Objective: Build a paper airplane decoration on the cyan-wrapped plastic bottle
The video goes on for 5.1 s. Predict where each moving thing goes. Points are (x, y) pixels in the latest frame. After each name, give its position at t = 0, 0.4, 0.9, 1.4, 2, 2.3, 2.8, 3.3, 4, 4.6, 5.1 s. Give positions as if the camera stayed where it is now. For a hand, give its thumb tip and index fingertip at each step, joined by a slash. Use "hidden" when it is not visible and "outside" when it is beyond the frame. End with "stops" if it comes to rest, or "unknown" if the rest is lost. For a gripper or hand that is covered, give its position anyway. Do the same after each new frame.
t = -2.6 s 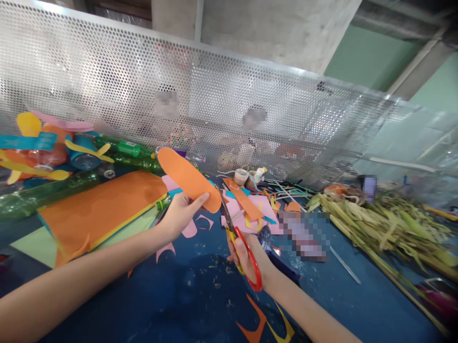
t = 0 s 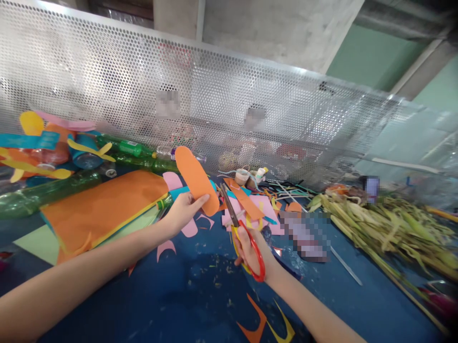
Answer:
orange rounded paper wing: (198, 181) (211, 206) (214, 227) (204, 253) (210, 222) (212, 224) (215, 226) (215, 227) (210, 224) (208, 221) (208, 233)
red and yellow scissors: (239, 233) (245, 225) (255, 220) (249, 220) (232, 243) (233, 243) (235, 243) (235, 242) (238, 236) (225, 249) (228, 259)
left hand: (212, 196)/(214, 198) (222, 218)/(226, 217) (195, 182)/(220, 215) (224, 234)/(223, 241) (214, 195)/(216, 197) (215, 198)/(216, 197) (216, 202)/(218, 199) (216, 201)/(216, 200) (213, 199)/(215, 200) (207, 196)/(210, 202) (207, 206)/(213, 212)
right hand: (235, 225)/(237, 245) (225, 230)/(235, 230) (239, 227)/(241, 224) (238, 219)/(235, 222) (228, 235)/(228, 260) (229, 237)/(229, 257) (227, 238)/(226, 261) (229, 236)/(230, 261) (233, 223)/(231, 245) (225, 245)/(232, 244) (220, 244)/(214, 240)

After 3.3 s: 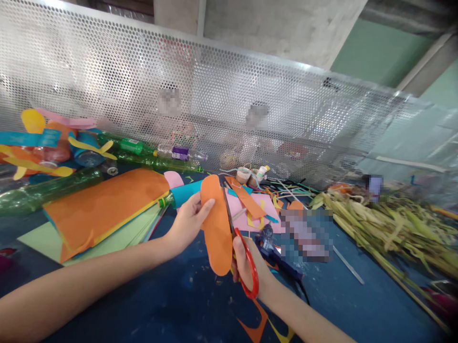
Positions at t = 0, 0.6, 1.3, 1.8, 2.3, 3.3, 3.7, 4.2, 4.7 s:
orange rounded paper wing: (217, 225) (212, 222) (209, 219) (209, 231) (217, 216) (229, 217) stops
red and yellow scissors: (237, 240) (239, 234) (226, 247) (230, 259) stops
left hand: (218, 199)/(218, 198) (215, 197)/(217, 198) (209, 194)/(211, 200) (209, 205)/(215, 210) (210, 206)/(223, 219) (227, 231)/(228, 227) (225, 227)/(223, 226) (225, 229)/(223, 228) (226, 231)/(224, 229)
right hand: (231, 234)/(232, 260) (234, 222)/(232, 243) (227, 243)/(234, 242) (222, 242)/(215, 238) (227, 231)/(227, 235) (235, 224)/(235, 226) (229, 227)/(229, 226) (228, 229)/(227, 230) (228, 229)/(228, 233)

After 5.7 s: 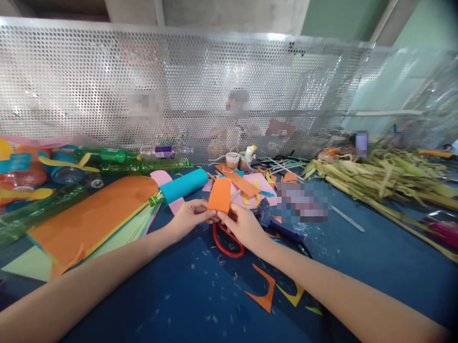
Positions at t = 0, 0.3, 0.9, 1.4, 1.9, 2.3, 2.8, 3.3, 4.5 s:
orange rounded paper wing: (220, 196) (219, 198) (217, 197) (218, 192) (214, 198) (213, 197) (212, 213) (213, 210) (206, 197)
left hand: (217, 214)/(216, 213) (217, 214)/(216, 212) (217, 214)/(217, 212) (216, 208)/(219, 206) (208, 199)/(214, 201) (210, 204)/(215, 205) (210, 206)/(213, 201) (212, 209)/(214, 204) (215, 210)/(218, 209)
right hand: (219, 213)/(220, 215) (220, 214)/(219, 216) (220, 213)/(224, 220) (223, 207)/(228, 216) (221, 211)/(225, 218) (222, 209)/(224, 201) (227, 214)/(219, 210) (223, 211)/(224, 203) (222, 208)/(224, 217)

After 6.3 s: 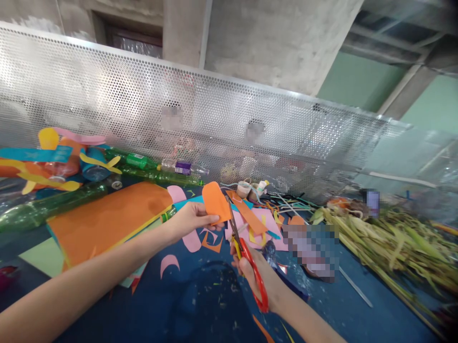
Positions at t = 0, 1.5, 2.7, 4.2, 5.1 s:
orange rounded paper wing: (216, 203) (215, 204) (222, 215) (219, 216) (229, 223)
red and yellow scissors: (241, 251) (242, 249) (243, 255) (233, 256) (240, 262)
left hand: (222, 218)/(224, 220) (222, 219)/(224, 220) (226, 232)/(228, 236) (224, 233)/(225, 231) (229, 245)/(230, 241)
right hand: (234, 254)/(230, 241) (235, 255)/(243, 265) (238, 254)/(238, 264) (234, 254)/(234, 244) (233, 241)/(231, 246)

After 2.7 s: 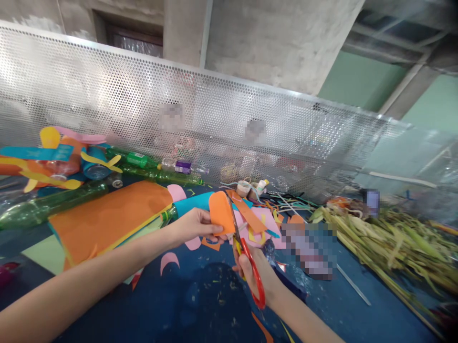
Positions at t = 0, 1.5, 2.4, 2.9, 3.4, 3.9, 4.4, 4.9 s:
orange rounded paper wing: (222, 213) (219, 214) (229, 221) (231, 227) (232, 222) (232, 223) (232, 227) (238, 232)
red and yellow scissors: (242, 252) (232, 253) (238, 258) stops
left hand: (225, 230)/(227, 234) (224, 231)/(225, 229) (229, 243)/(230, 239) (227, 240)/(225, 226) (226, 237)/(221, 226) (226, 240)/(224, 237) (228, 245)/(226, 239) (226, 241)/(229, 239)
right hand: (237, 251)/(237, 261) (234, 252)/(233, 242) (233, 239)/(230, 244) (235, 239)/(241, 237) (235, 239)/(241, 229) (235, 240)/(243, 226) (231, 244)/(229, 239) (233, 245)/(235, 242)

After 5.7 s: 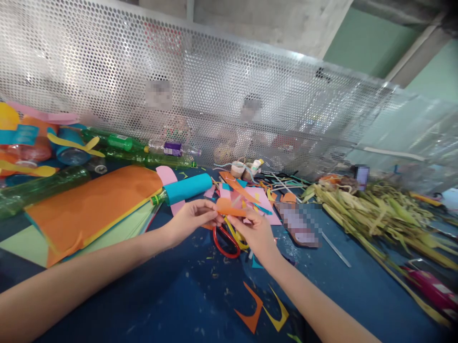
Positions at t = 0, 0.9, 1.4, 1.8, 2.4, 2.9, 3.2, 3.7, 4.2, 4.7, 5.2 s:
orange rounded paper wing: (229, 209) (226, 214) (208, 199) (200, 232) (198, 224) (197, 222) (197, 220) (194, 223) (193, 240) stops
red and yellow scissors: (228, 235) (228, 235) (226, 232) (226, 224) (228, 199) (223, 194) stops
long orange paper strip: (240, 189) (240, 189) (240, 189) (240, 189) (240, 189) (240, 189) (238, 193) (254, 173) (272, 293) (240, 301) (227, 301)
left hand: (220, 213)/(219, 213) (219, 216)/(216, 220) (201, 206)/(204, 205) (196, 245)/(200, 242) (196, 240)/(193, 243) (192, 232)/(186, 242) (190, 229)/(193, 207) (191, 228)/(194, 204) (178, 219)/(192, 205) (223, 325)/(239, 279) (224, 336)/(236, 297)
right hand: (229, 218)/(228, 217) (228, 221)/(234, 229) (228, 232)/(229, 223) (230, 231)/(229, 220) (233, 206)/(236, 199) (225, 192)/(226, 191) (251, 194)/(253, 194) (271, 177)/(271, 172) (256, 259)/(238, 251) (221, 242)/(215, 231) (236, 211)/(227, 205)

